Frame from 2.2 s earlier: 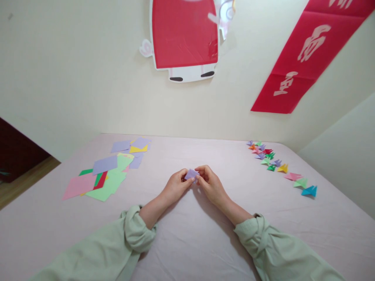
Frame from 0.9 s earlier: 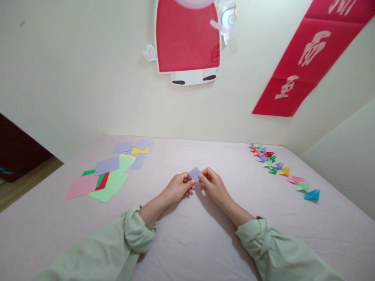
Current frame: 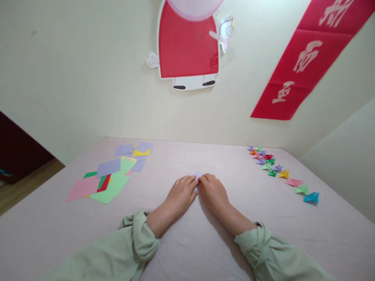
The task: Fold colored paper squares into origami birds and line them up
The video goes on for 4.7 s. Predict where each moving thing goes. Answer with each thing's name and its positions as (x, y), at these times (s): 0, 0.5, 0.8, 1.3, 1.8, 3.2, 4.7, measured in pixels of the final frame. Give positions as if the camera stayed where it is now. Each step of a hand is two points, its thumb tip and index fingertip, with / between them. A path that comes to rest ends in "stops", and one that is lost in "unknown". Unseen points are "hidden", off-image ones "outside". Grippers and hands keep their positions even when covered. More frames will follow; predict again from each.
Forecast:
folded lavender paper square: (198, 177) (197, 177) (196, 179) (197, 178) (195, 180) (194, 181) (190, 190)
left hand: (196, 192)/(200, 181) (195, 193)/(199, 185) (196, 190)/(198, 179) (195, 193)/(199, 185) (192, 180)/(196, 180) (194, 186)/(195, 181) (182, 190)/(188, 189)
right hand: (202, 183)/(199, 183) (203, 181)/(198, 175) (205, 186)/(199, 177) (208, 187)/(204, 184) (201, 187)/(197, 188) (204, 184)/(197, 184) (202, 193)/(192, 191)

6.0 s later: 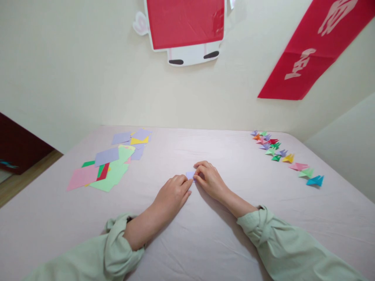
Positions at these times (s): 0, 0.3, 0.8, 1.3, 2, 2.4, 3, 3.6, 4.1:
left hand: (189, 191)/(193, 186) (189, 194)/(192, 186) (189, 194)/(195, 187) (190, 194)/(194, 189) (189, 174)/(188, 175) (190, 175)/(189, 178) (191, 177)/(193, 186) (194, 177)/(194, 186) (191, 175)/(193, 187)
right hand: (196, 176)/(196, 177) (196, 175)/(195, 177) (206, 177)/(198, 174) (203, 177)/(197, 176) (202, 175)/(197, 176) (199, 174)/(196, 174) stops

